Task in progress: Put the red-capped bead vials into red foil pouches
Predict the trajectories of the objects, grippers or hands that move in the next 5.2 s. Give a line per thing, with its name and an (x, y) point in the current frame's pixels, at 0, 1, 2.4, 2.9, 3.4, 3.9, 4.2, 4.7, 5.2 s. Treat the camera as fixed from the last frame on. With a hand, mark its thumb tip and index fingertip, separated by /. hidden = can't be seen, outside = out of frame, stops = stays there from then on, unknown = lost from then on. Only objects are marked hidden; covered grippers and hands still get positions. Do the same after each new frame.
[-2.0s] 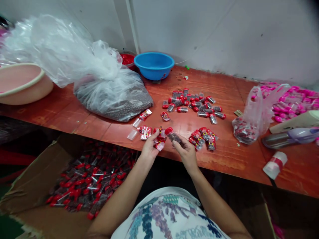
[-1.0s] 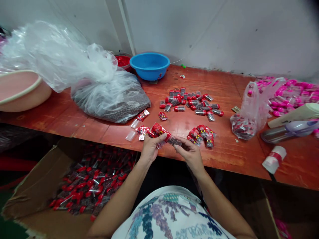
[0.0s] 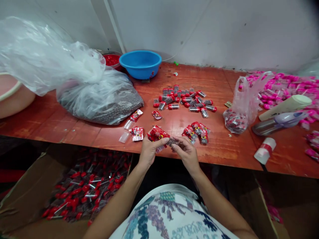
red-capped bead vial: (169, 140) (191, 132) hidden hidden hidden hidden hidden hidden hidden
red-capped bead vial: (173, 106) (173, 106) (160, 136) (165, 137) (175, 139) (196, 145) (195, 146) (189, 144) (190, 144)
stack of red foil pouches: (155, 137) (167, 140) (149, 136) (149, 132) (161, 132) (183, 137) (180, 137) (173, 139) (176, 141)
red foil pouch: (159, 133) (189, 131) hidden hidden hidden hidden hidden hidden hidden
red foil pouch: hidden hidden hidden (153, 128) (165, 130) (187, 134) (183, 135) (179, 135) (182, 135)
left hand: (168, 139)/(162, 134) (172, 136)/(168, 130) (152, 128)/(149, 129) (160, 132)/(155, 129) (174, 136)/(168, 126) (196, 145)/(191, 134) (193, 147)/(187, 139) (186, 142)/(179, 135) (187, 144)/(181, 135)
right hand: (174, 146)/(173, 138) (189, 136)/(190, 130) (160, 141)/(158, 132) (168, 143)/(165, 131) (176, 142)/(174, 136) (193, 147)/(190, 139) (193, 149)/(191, 143) (190, 148)/(189, 142) (190, 146)/(190, 140)

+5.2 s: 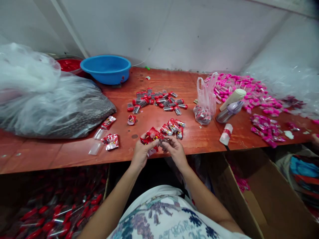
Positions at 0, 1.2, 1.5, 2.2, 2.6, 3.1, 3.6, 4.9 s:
red-capped bead vial: (162, 141) (162, 141) (161, 140) (157, 139) (163, 128) hidden hidden hidden
red-capped bead vial: (177, 111) (177, 111) (177, 111) (177, 111) (177, 111) (179, 110) (150, 143) (150, 144)
stack of red foil pouches: (149, 141) (150, 141) (150, 141) (149, 142) (144, 140) (133, 142) (132, 144) (131, 141)
red foil pouch: (155, 135) (154, 138) (155, 137) (155, 138) (162, 127) hidden hidden hidden
left hand: (159, 141)/(154, 134) (161, 143)/(158, 142) (160, 141)/(158, 140) (154, 140)/(149, 132) (150, 136)/(146, 133) (138, 135)/(134, 136) (136, 134)/(132, 136) (143, 141)/(136, 132)
right hand: (163, 143)/(163, 138) (160, 147)/(161, 140) (161, 145)/(163, 142) (158, 142)/(159, 135) (159, 132)/(157, 129) (176, 113)/(177, 109) (148, 148)/(145, 139) (150, 149)/(146, 140)

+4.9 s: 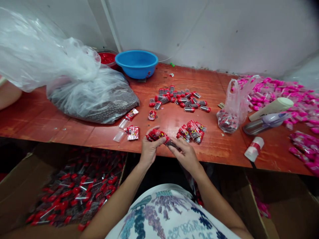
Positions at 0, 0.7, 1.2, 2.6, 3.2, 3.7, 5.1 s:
red-capped bead vial: (169, 141) (170, 141) (170, 139) (172, 138) (174, 138) (167, 135) hidden
red-capped bead vial: (158, 105) (158, 105) (158, 105) (158, 105) (158, 105) (158, 105) (154, 156)
stack of red foil pouches: (154, 136) (153, 137) (155, 137) (156, 136) (162, 138) (158, 139) (150, 136)
red foil pouch: (158, 134) (156, 135) (161, 130) (163, 131) (167, 136) (164, 134) hidden
left hand: (166, 138)/(159, 127) (166, 141)/(160, 127) (168, 142)/(165, 136) (168, 137)/(166, 134) (173, 142)/(172, 138) (165, 135)/(164, 133) (150, 131)/(148, 132)
right hand: (171, 148)/(168, 138) (172, 148)/(168, 138) (172, 144)/(171, 136) (171, 144)/(171, 135) (173, 143)/(172, 135) (168, 139)/(167, 131) (167, 139)/(163, 135)

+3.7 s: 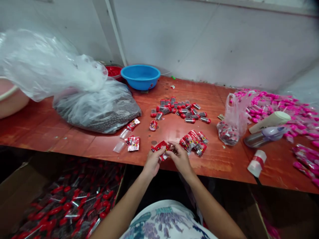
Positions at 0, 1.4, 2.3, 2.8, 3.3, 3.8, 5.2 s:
red-capped bead vial: (159, 116) (153, 172) (168, 187) (175, 167) (172, 165) (173, 160) (170, 160)
stack of red foil pouches: (159, 151) (151, 148) (157, 154) (160, 155) (157, 155) (158, 156) (151, 151)
left hand: (167, 147)/(166, 145) (151, 142)/(149, 143) (157, 150)/(156, 149) (160, 152)/(159, 150) (158, 151)/(156, 151) (159, 151)/(158, 151) (164, 154)/(158, 150)
right hand: (169, 151)/(169, 142) (168, 151)/(164, 147) (166, 192)/(165, 181) (176, 164)/(175, 153) (173, 159)/(173, 149) (174, 156)/(172, 146) (168, 163)/(167, 155)

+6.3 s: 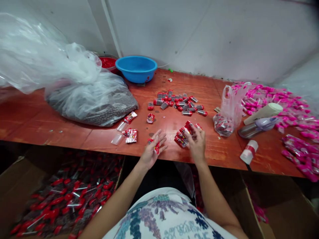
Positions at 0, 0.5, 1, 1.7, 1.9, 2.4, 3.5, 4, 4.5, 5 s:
red-capped bead vial: (164, 106) (164, 106) (160, 106) (157, 138) (160, 140) (162, 138) (159, 140) (159, 143) (161, 141) (165, 142)
stack of red foil pouches: (155, 145) (155, 136) (137, 136) (141, 137) (144, 136) (146, 136) (145, 136) (144, 136) (148, 135) (157, 138)
left hand: (158, 136)/(161, 130) (158, 142)/(157, 136) (143, 138)/(141, 137) (145, 136)/(144, 135) (148, 136)/(146, 135) (151, 136)/(149, 133) (155, 139)/(149, 133) (156, 140)/(149, 130) (157, 140)/(152, 130) (164, 141)/(160, 132)
right hand: (186, 134)/(190, 127) (161, 141)/(160, 130) (157, 107)/(160, 103) (155, 143)/(157, 133) (158, 145)/(159, 135) (161, 143)/(163, 133) (157, 146)/(158, 137) (158, 147)/(157, 139) (158, 147)/(162, 137) (166, 149)/(168, 136)

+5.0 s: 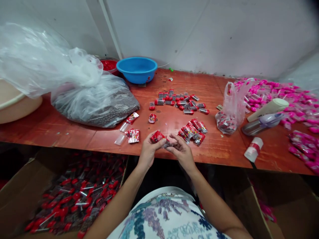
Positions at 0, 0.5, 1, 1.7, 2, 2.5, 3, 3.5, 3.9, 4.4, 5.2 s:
red-capped bead vial: (166, 141) (171, 135) stops
red-capped bead vial: (152, 106) (152, 106) (152, 106) (152, 106) (152, 106) (152, 106) (152, 106) (152, 106) (147, 114) (144, 134) (152, 145)
stack of red foil pouches: (158, 137) (168, 134) stops
crumpled red foil pouch: (152, 118) (152, 117) (152, 118) (152, 128) (148, 126) (144, 128) (145, 131) (131, 130) (128, 132) (130, 136) (141, 136)
left hand: (166, 140)/(161, 131) (154, 122)/(152, 120) (152, 117)/(150, 117) (148, 127)/(149, 127) (142, 125)/(144, 128) (136, 125)/(138, 129) (140, 130)/(141, 131) (125, 128)/(125, 127) (117, 128)/(121, 130) (118, 132)/(121, 133) (146, 138)/(142, 135)
right hand: (168, 148)/(169, 135) (174, 138)/(170, 135) (151, 122)/(154, 117) (154, 124)/(153, 126) (152, 128)/(153, 130) (149, 136)/(149, 136) (147, 126)/(146, 130) (148, 115)/(145, 114) (143, 116)/(141, 117) (141, 133)/(138, 133) (150, 144)/(145, 135)

